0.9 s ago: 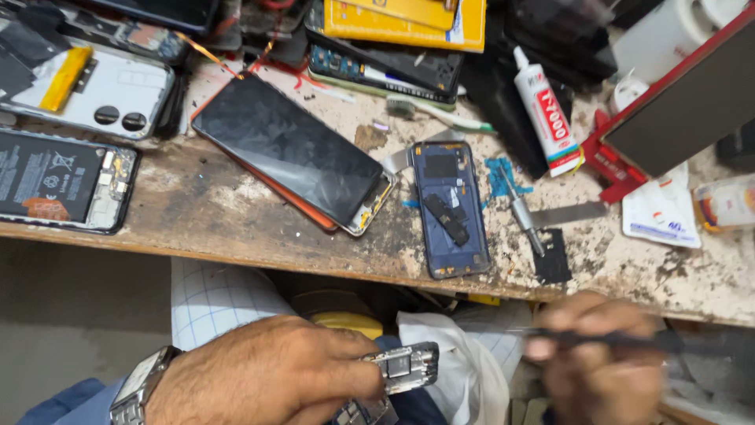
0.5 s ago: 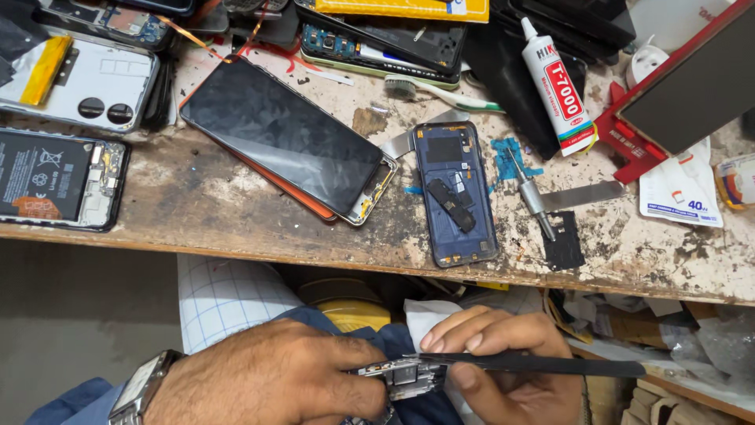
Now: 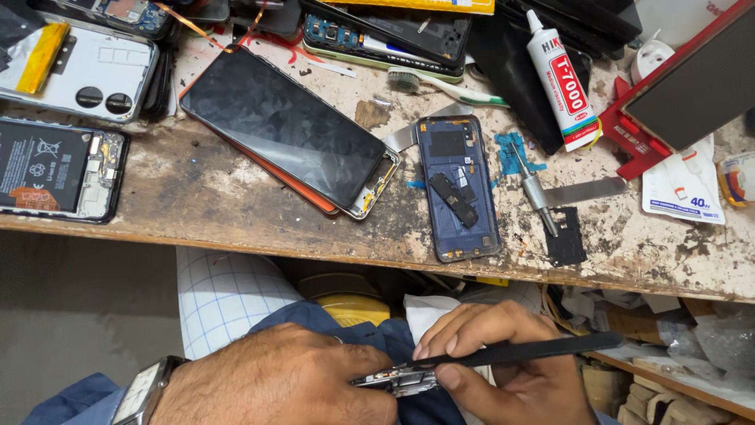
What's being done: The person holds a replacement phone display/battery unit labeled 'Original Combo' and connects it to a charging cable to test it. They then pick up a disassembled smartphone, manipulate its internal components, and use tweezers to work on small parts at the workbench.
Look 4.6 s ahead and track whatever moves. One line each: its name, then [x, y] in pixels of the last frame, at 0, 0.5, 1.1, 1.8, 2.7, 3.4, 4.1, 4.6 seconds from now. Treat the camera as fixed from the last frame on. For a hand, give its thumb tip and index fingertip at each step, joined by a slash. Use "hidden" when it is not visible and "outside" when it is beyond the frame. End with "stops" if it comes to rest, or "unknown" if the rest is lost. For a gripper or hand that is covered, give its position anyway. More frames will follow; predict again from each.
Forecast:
phone circuit board with metal shields: [394, 382] [392, 383] [392, 385] [385, 383] [385, 394] stops
black tweezers: [510, 353] [497, 354] [472, 349] [520, 363] [504, 369] [504, 386] [508, 384] [489, 381]
left hand: outside/[348, 417] outside/[353, 414] outside/[351, 413] outside/[364, 410] outside/[378, 402] outside/[387, 413] outside/[387, 401] outside/[378, 419]
right hand: [439, 370]/[459, 353] [422, 373]/[447, 358] [418, 374]/[440, 353] [445, 381]/[464, 367] [438, 389]/[458, 370] [440, 394]/[468, 376] [437, 398]/[458, 376] [440, 394]/[466, 371]

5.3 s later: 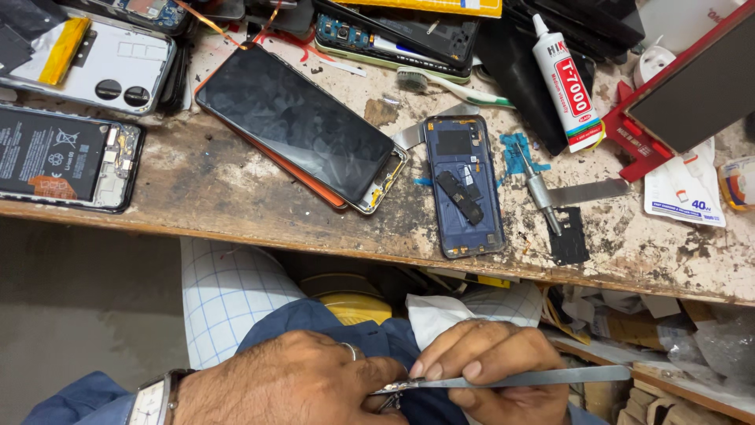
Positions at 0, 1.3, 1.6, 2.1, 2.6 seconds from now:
black tweezers: [517, 379] [508, 411] [520, 418] outside outside
left hand: [369, 422]/[390, 410] outside/[389, 387] outside/[386, 381] stops
right hand: [455, 384]/[478, 367] [444, 414]/[472, 388] outside/[470, 397] [440, 424]/[469, 396] outside/[466, 410]

